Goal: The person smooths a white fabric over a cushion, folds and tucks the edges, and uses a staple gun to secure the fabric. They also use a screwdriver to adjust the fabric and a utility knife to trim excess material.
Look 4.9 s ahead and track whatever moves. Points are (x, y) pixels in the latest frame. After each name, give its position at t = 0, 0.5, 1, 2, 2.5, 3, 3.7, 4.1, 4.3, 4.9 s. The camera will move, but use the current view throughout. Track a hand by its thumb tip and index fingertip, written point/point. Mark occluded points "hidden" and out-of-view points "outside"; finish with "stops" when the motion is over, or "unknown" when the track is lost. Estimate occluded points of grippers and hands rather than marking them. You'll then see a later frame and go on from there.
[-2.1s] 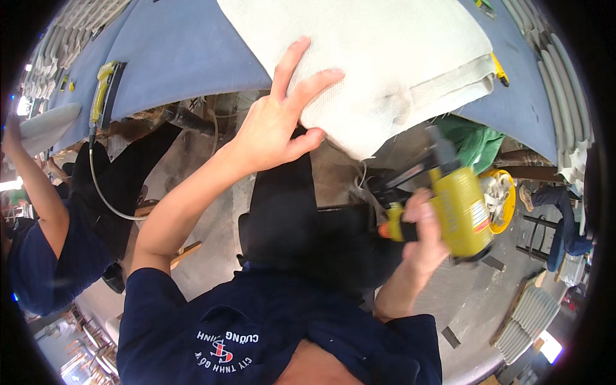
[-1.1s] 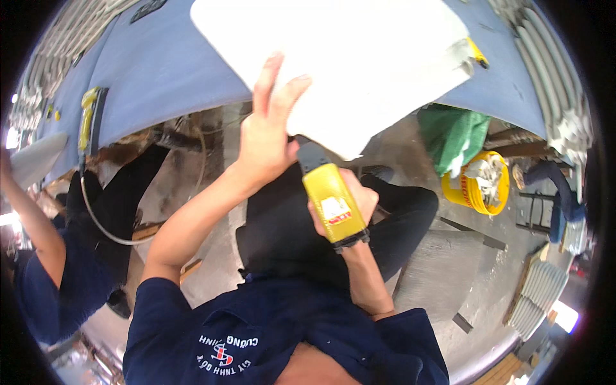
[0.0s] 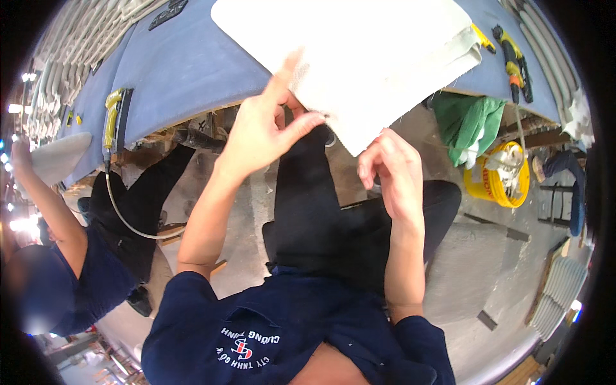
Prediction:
white fabric-covered cushion: (351, 53) (347, 62) (352, 54) (350, 52) (352, 54) (351, 54) (349, 24) (362, 19) (345, 24) (353, 38)
yellow pneumatic staple gun: (513, 62) (513, 62) (513, 62) (513, 154) (369, 175) (361, 172) (503, 95) (521, 58) stops
left hand: (318, 122)/(302, 53) (317, 125)/(321, 68) (322, 128)/(316, 72) (325, 125)/(316, 65) (310, 121)/(318, 66) (307, 122)/(319, 65) (309, 118)/(307, 71) (327, 117)/(330, 70) (319, 120)/(321, 74) (326, 117)/(322, 71)
right hand: (379, 141)/(360, 137) (330, 130)/(327, 127) (322, 125)/(322, 117) (516, 146)/(509, 136) (328, 188)/(346, 156) (326, 183)/(338, 159) (466, 94)/(481, 84) (500, 57)/(511, 56) (456, 81)/(445, 76) (344, 111)/(329, 128)

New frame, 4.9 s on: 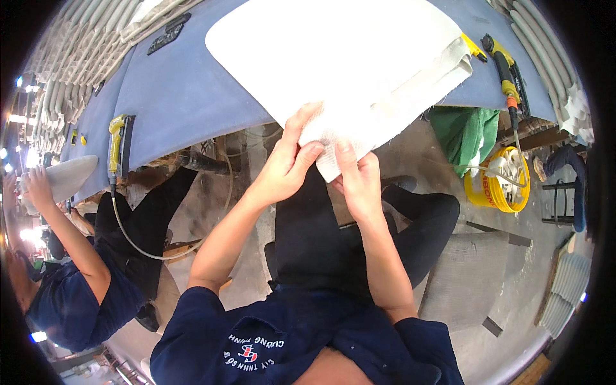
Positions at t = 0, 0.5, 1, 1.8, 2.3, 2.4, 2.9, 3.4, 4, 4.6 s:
white fabric-covered cushion: (342, 67) (341, 66) (364, 64) (351, 59) (338, 53) (336, 54) (343, 75) (339, 79) (352, 53) (373, 63)
yellow pneumatic staple gun: (506, 69) (506, 69) (506, 69) (506, 69) (504, 61) (508, 58) (355, 216) (348, 219) (503, 209) (483, 274)
left hand: (318, 149)/(313, 104) (309, 153)/(303, 115) (297, 132)/(291, 97) (303, 146)/(298, 110) (330, 149)/(325, 104) (327, 149)/(321, 104) (315, 148)/(310, 107) (299, 165)/(307, 125) (302, 134)/(305, 105) (320, 142)/(324, 107)
right hand: (335, 142)/(323, 158) (330, 162)/(317, 167) (311, 161)/(311, 173) (512, 191)/(510, 191) (502, 69)/(514, 56) (515, 77)/(525, 66) (335, 225)/(340, 199) (333, 216)/(337, 194) (484, 198)/(486, 200) (500, 254)/(513, 254)

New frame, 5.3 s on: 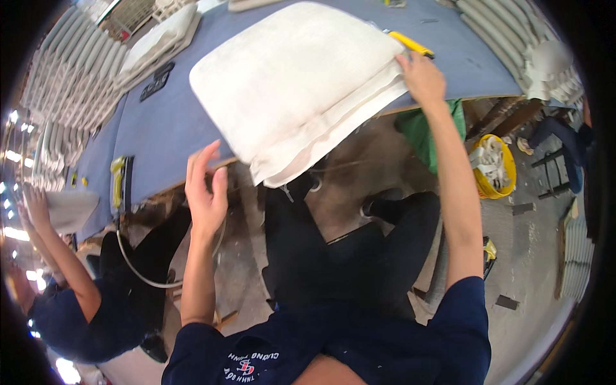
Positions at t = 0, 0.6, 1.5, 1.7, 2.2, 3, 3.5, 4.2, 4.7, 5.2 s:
white fabric-covered cushion: (294, 87) (299, 92) (298, 97) (298, 98) (297, 89) (298, 92) (296, 90) (297, 75) (304, 73) (304, 68)
yellow-handled screwdriver: (397, 38) (345, 209) (321, 219) (319, 222) (313, 190) (311, 204) (297, 191) (310, 180) (307, 156) (304, 139)
left hand: (220, 169)/(215, 143) (268, 151)/(291, 133) (269, 150)/(294, 134) (265, 149)/(294, 132) (271, 148)/(288, 117) (267, 143)/(298, 127) (272, 143)/(300, 125) (267, 148)/(282, 130) (273, 144)/(279, 117) (275, 154)/(280, 114)
right hand: (399, 57)/(412, 60) (347, 228)/(345, 219) (330, 226)/(311, 235) (328, 226)/(311, 246) (315, 201)/(309, 216) (317, 204)/(305, 226) (296, 196)/(293, 221) (313, 178)/(305, 190) (304, 164)/(307, 158) (298, 140)/(307, 138)

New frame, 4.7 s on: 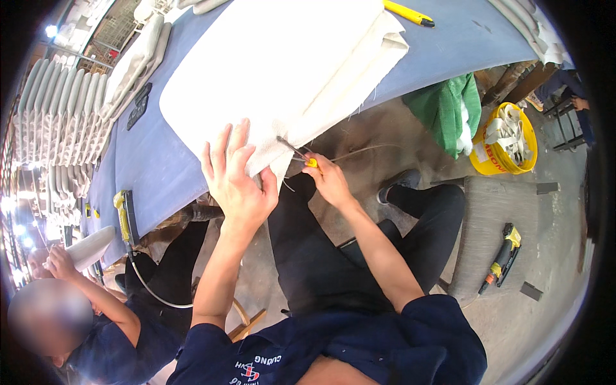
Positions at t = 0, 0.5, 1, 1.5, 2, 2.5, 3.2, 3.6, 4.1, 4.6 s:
white fabric-covered cushion: (279, 72) (277, 68) (270, 72) (273, 75) (272, 81) (282, 79) (299, 77) stops
yellow pneumatic staple gun: (503, 256) (503, 256) (503, 256) (503, 256) (503, 256) (503, 256) (507, 251) (504, 248) (488, 226) (474, 157)
yellow-handled screwdriver: (307, 159) (302, 139) (306, 155) (358, 155) (482, 88) (462, 24) stops
gray upholstered stool: (494, 236) (494, 236) (494, 236) (494, 236) (494, 236) (494, 236) (494, 236) (494, 235) (477, 222) (472, 191)
left hand: (257, 166)/(251, 141) (261, 176)/(248, 139) (263, 177)/(252, 131) (266, 171)/(249, 128) (263, 163)/(267, 131) (257, 161)/(268, 127) (447, 187)/(454, 180) (494, 195)/(482, 168) (462, 185)/(451, 170) (434, 155)/(418, 143)
right hand: (304, 168)/(307, 160) (294, 142)/(305, 137) (295, 164)/(307, 160) (352, 155)/(368, 156) (466, 97)/(479, 83) (455, 49)/(465, 28) (494, 264)/(511, 261) (484, 258)/(508, 255) (469, 241)/(494, 230) (462, 176)/(481, 157)

